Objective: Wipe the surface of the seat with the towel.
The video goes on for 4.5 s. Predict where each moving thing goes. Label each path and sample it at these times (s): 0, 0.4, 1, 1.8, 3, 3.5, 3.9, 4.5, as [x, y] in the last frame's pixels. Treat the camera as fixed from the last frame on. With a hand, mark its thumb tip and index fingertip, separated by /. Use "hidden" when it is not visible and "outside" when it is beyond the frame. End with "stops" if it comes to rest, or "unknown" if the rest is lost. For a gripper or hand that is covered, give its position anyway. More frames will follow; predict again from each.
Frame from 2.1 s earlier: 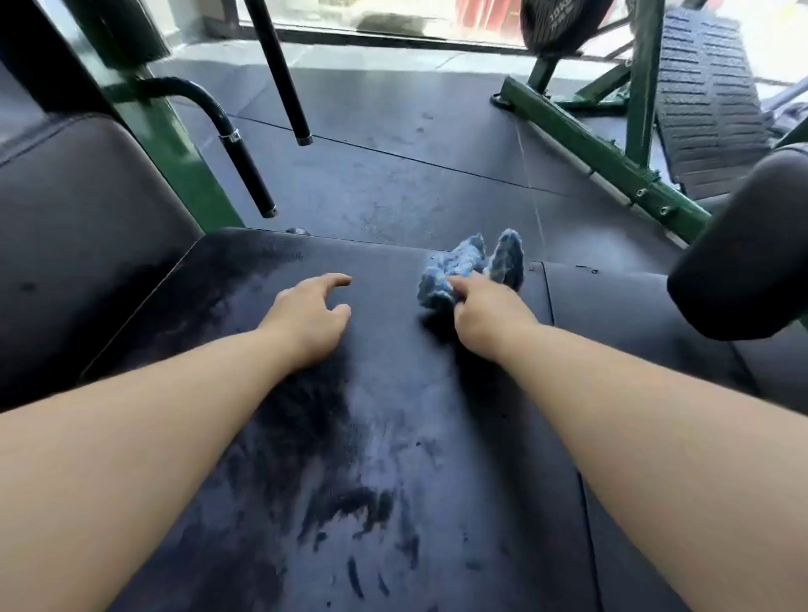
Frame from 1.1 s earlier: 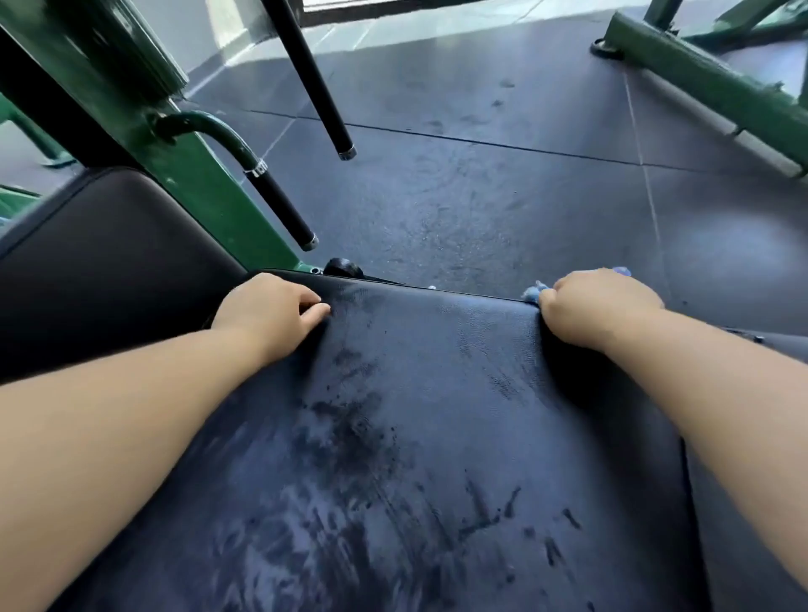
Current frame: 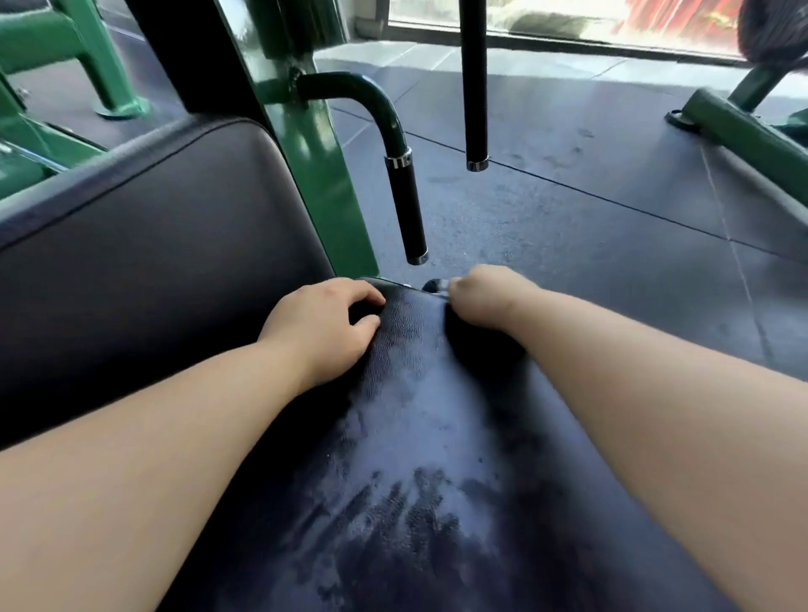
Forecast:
blue and white zigzag towel: [443, 288] [372, 272] [490, 307] [763, 386] hidden [784, 420] [790, 419] [561, 347]
left hand: [380, 309]/[388, 290] [368, 307]/[385, 291] [467, 314]/[473, 301] [754, 395]/[765, 384] [695, 377]/[742, 362] [807, 403]/[746, 418] [788, 395]/[796, 425] [587, 337]/[559, 342]
right hand: [450, 288]/[450, 298] [391, 265]/[394, 279] [512, 304]/[488, 313] outside/[770, 379] outside/[772, 382] outside outside outside

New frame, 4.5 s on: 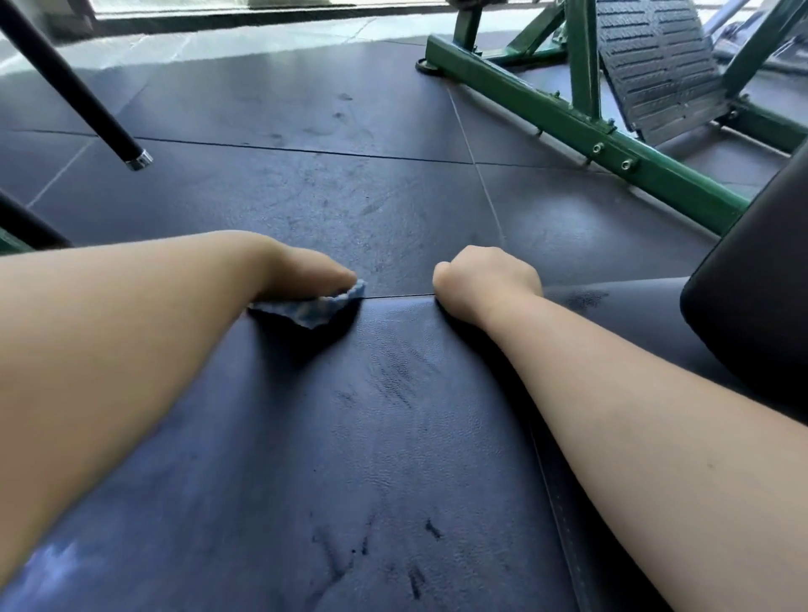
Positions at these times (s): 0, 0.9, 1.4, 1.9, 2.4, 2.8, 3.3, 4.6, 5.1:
blue and white zigzag towel: [313, 308] [240, 314] [162, 326] [53, 336] outside [16, 346] [189, 334] [433, 326] [462, 315]
left hand: [333, 290]/[309, 304] [251, 281]/[229, 306] [198, 288]/[164, 319] [66, 293]/[62, 318] outside outside [233, 286]/[213, 311] [419, 260]/[434, 263] [397, 286]/[416, 265]
right hand: [458, 270]/[460, 284] [315, 280]/[319, 292] [253, 289]/[253, 301] [235, 286]/[249, 306] [233, 282]/[247, 306] [208, 291]/[217, 311] [335, 256]/[340, 280] [435, 276]/[435, 283] [460, 282]/[460, 276]

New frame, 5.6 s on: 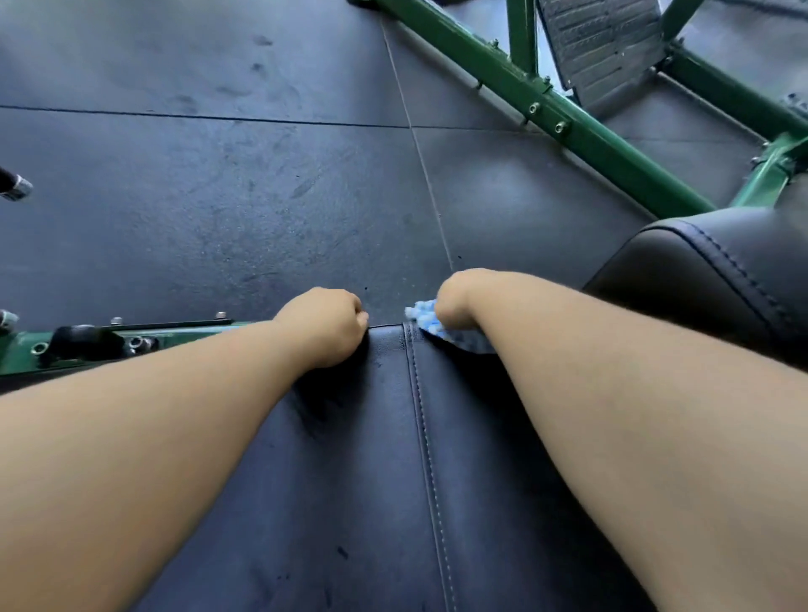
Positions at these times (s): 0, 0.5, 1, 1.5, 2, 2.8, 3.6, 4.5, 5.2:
blue and white zigzag towel: [442, 328] [420, 331] [508, 323] [612, 294] [612, 299] hidden [807, 394] [706, 377] [732, 418]
left hand: [360, 303]/[356, 315] [360, 305]/[346, 334] [414, 304]/[407, 329] [452, 297]/[451, 312] [484, 291]/[475, 314] [507, 302]/[494, 293] [592, 443]/[568, 437] [700, 473]/[668, 441] [695, 470]/[662, 442]
right hand: [438, 298]/[436, 300] [385, 322]/[390, 335] [496, 301]/[486, 311] [588, 289]/[595, 304] [609, 295]/[624, 310] [606, 309]/[623, 318] outside [726, 376]/[712, 356] [756, 401]/[732, 400]

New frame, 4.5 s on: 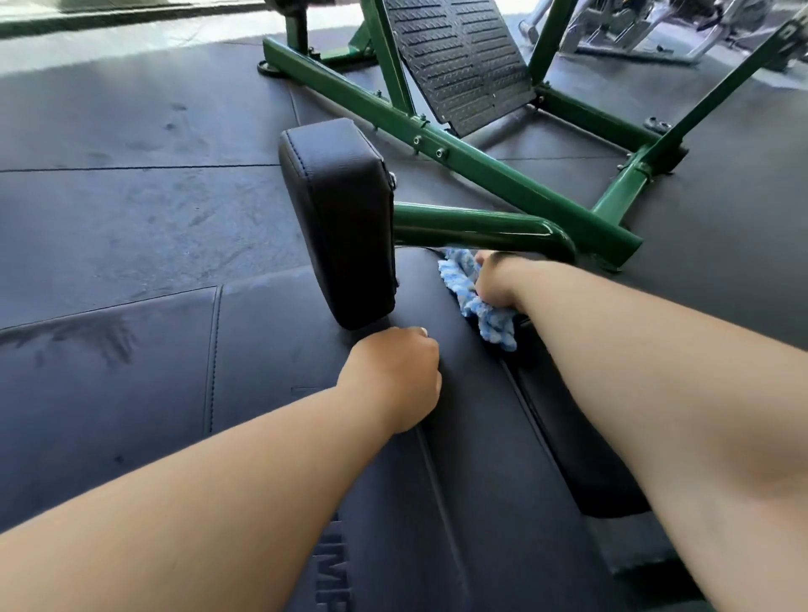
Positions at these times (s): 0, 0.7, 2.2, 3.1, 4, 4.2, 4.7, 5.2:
blue and white zigzag towel: [477, 300] [490, 325] outside outside outside outside hidden hidden
left hand: [431, 356]/[425, 344] [429, 355]/[424, 347] outside outside outside outside unknown
right hand: [483, 293]/[484, 285] [501, 306]/[488, 311] outside outside outside outside unknown

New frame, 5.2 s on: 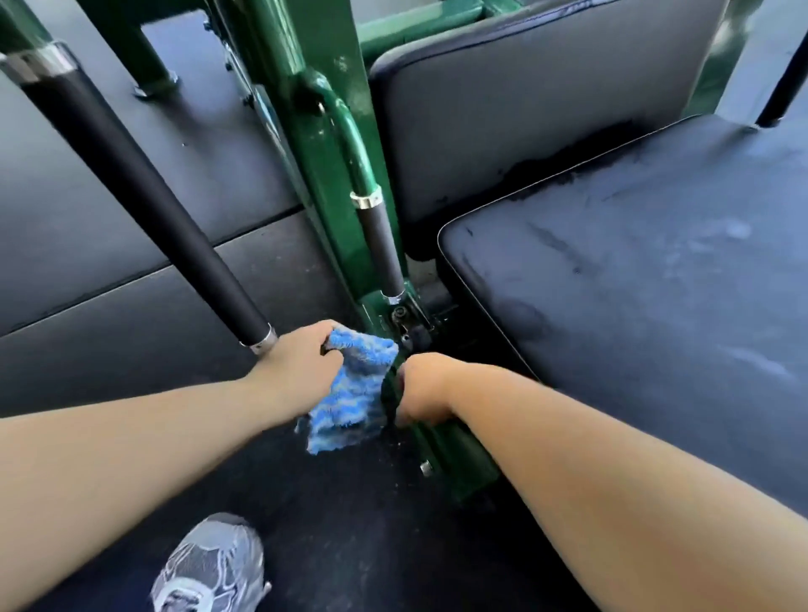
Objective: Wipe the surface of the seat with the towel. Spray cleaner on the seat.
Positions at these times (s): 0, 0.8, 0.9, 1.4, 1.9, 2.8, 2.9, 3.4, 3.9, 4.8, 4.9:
blue and white zigzag towel: [351, 389] [306, 388] [311, 390] [510, 286] [565, 204] [512, 91] [502, 79] [422, 305] [350, 346] [371, 346] [365, 340]
small clear spray bottle: [378, 422] [336, 422] [342, 433] [555, 380] [758, 222] outside outside [542, 58] [449, 242] [442, 270] [442, 259]
left hand: [327, 357]/[355, 354] [277, 360]/[280, 365] [282, 363]/[287, 364] [492, 239]/[520, 228] [557, 154]/[571, 154] [490, 25]/[503, 34] [489, 6]/[494, 28] [451, 229]/[431, 249] [350, 265]/[357, 270] [350, 272]/[347, 245] [342, 268]/[337, 243]
right hand: [400, 410]/[404, 406] [352, 436]/[356, 423] [353, 451]/[363, 454] [507, 363]/[516, 367] [651, 259]/[659, 241] outside/[626, 20] outside/[599, 47] [510, 43]/[495, 135] [413, 203]/[428, 261] [414, 227]/[423, 263] [417, 221]/[423, 261]

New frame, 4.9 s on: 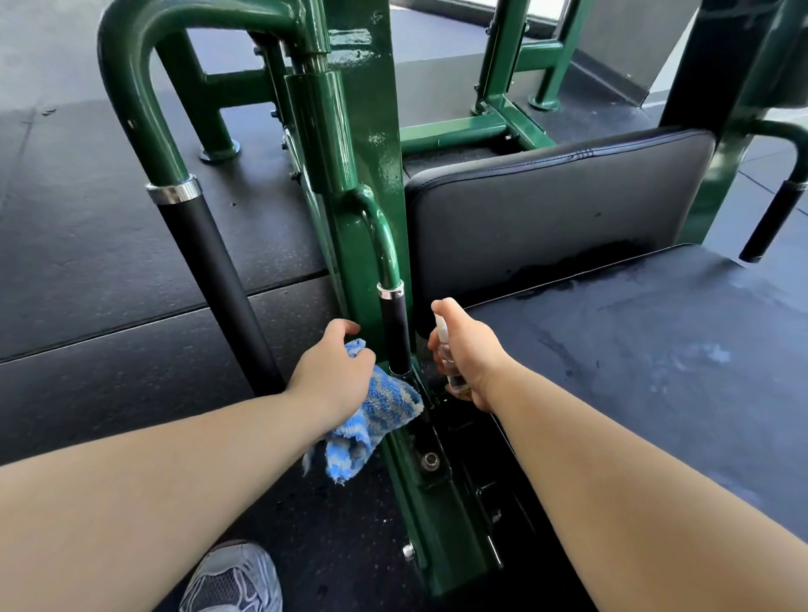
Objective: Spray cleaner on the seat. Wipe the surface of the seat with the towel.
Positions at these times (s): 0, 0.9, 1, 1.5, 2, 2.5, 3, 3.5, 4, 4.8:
blue and white zigzag towel: [371, 414] [196, 427] [150, 396] [193, 402] [242, 424] [253, 443] [195, 328] [278, 233] [217, 214] [314, 380]
small clear spray bottle: [451, 358] [265, 311] [250, 312] [286, 394] [307, 434] [338, 486] [319, 492] stops
left hand: [361, 345]/[359, 322] [157, 339]/[158, 375] [104, 312]/[107, 352] [155, 325]/[159, 359] [223, 406]/[239, 398] [236, 421]/[245, 416] [178, 296]/[168, 293] [175, 195]/[205, 210] [195, 234]/[212, 233] [206, 268]/[214, 271]
right hand: [432, 314]/[433, 349] [275, 246]/[287, 314] [271, 253]/[276, 310] [286, 337]/[304, 386] [296, 434]/[299, 422] [343, 496]/[338, 468] [323, 295]/[299, 297] [266, 219]/[260, 198] [221, 227]/[193, 182] [321, 396]/[300, 362]

